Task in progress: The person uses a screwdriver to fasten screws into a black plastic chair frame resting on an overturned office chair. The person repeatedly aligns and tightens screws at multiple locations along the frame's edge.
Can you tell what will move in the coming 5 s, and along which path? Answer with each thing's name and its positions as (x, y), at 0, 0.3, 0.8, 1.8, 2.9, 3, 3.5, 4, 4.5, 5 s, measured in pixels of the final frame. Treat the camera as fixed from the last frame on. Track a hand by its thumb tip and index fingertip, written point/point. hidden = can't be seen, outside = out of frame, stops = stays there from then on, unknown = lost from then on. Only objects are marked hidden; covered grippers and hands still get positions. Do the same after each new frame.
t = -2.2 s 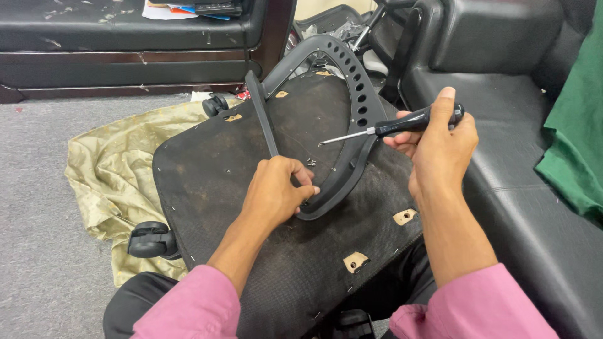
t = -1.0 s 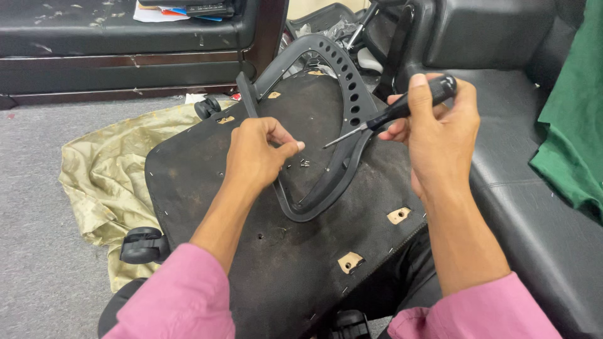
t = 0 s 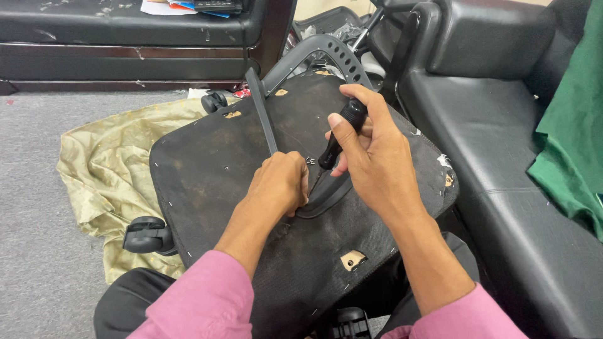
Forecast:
right hand: (333, 120)/(342, 89) (338, 114)/(349, 85) (336, 118)/(345, 87) (319, 108)/(333, 94) (327, 118)/(329, 102) (334, 115)/(325, 95) (321, 115)/(322, 99) (332, 116)/(337, 104) (335, 122)/(328, 108) (325, 125)/(332, 111)

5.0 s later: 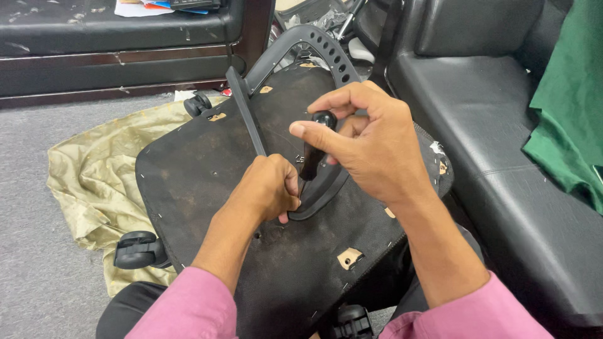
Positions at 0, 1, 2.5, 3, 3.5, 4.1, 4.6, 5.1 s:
right hand: (304, 125)/(312, 109) (328, 120)/(316, 104) (318, 118)/(315, 104) (323, 122)/(313, 101) (314, 120)/(309, 98) (327, 124)/(321, 107) (314, 130)/(325, 111) (327, 123)/(327, 108)

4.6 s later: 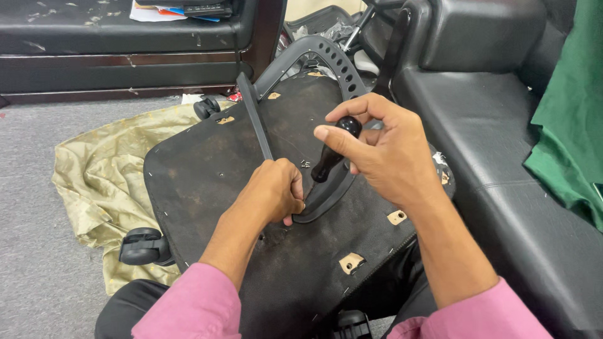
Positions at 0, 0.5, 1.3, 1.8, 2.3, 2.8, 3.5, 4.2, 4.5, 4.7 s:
black-handled screwdriver: (327, 163) (331, 159) (335, 161) (328, 158) (334, 163) (341, 165) (330, 160) stops
right hand: (326, 134)/(336, 116) (338, 128)/(337, 113) (338, 135)/(338, 118) (341, 140)/(334, 110) (339, 135)/(333, 117) (342, 138)/(348, 128) (337, 135)/(334, 114) (350, 138)/(346, 117) (351, 140)/(346, 120) (342, 131)/(343, 120)

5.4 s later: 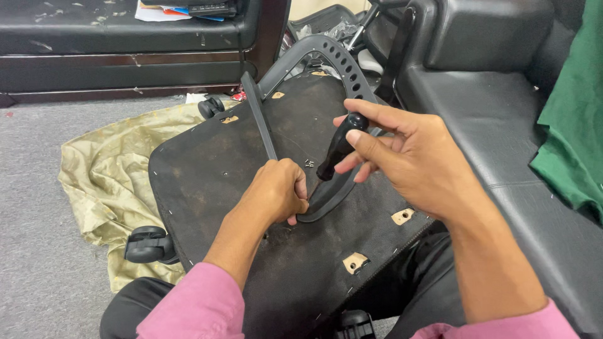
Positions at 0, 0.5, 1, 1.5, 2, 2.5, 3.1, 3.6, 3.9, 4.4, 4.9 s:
black-handled screwdriver: (333, 159) (335, 163) (341, 164) (342, 161) (341, 165) (346, 166) (352, 165) (351, 166) (354, 167) (352, 168) (347, 165)
right hand: (354, 138)/(349, 113) (338, 137)/(339, 112) (343, 138)/(349, 131) (349, 137)/(346, 119) (349, 144)/(340, 124) (359, 140)/(357, 136) (359, 142)/(367, 142) (350, 153)/(356, 136) (368, 138)/(387, 152) (365, 136)/(382, 141) (348, 148)/(347, 128)

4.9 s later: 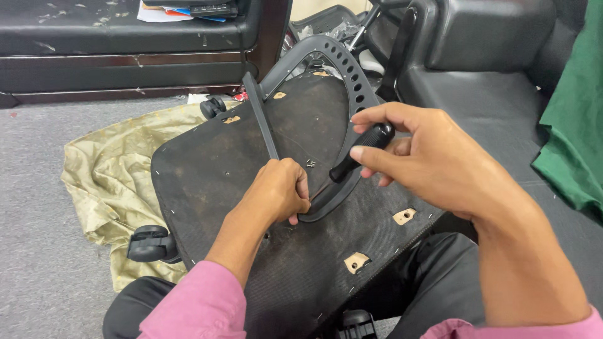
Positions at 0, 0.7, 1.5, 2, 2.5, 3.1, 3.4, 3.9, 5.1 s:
black-handled screwdriver: (348, 164) (351, 167) (346, 165) (344, 164) (346, 161) (343, 165) (342, 165) (347, 167) (337, 158)
right hand: (349, 146)/(348, 127) (354, 139)/(363, 137) (357, 133)/(372, 135) (357, 132)/(358, 127) (362, 133)/(354, 119) (359, 138)/(363, 122) (355, 143)/(359, 128) (357, 140)/(376, 141) (351, 133)/(351, 115)

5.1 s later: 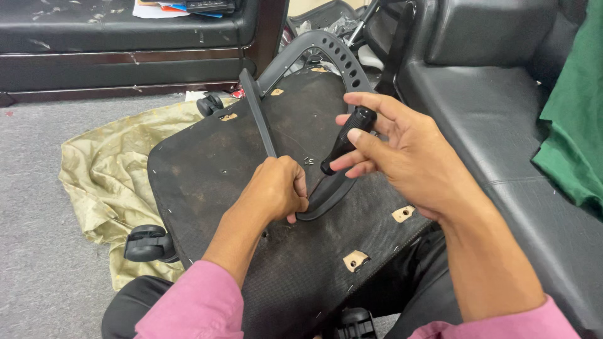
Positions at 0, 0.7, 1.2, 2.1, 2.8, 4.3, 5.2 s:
black-handled screwdriver: (335, 154) (347, 159) (343, 163) (341, 160) (352, 163) (354, 163) (343, 163)
right hand: (349, 129)/(349, 110) (345, 134)/(349, 118) (346, 146)/(338, 123) (351, 133)/(344, 114) (356, 131)/(370, 146) (366, 149)/(362, 130) (356, 143)/(351, 128)

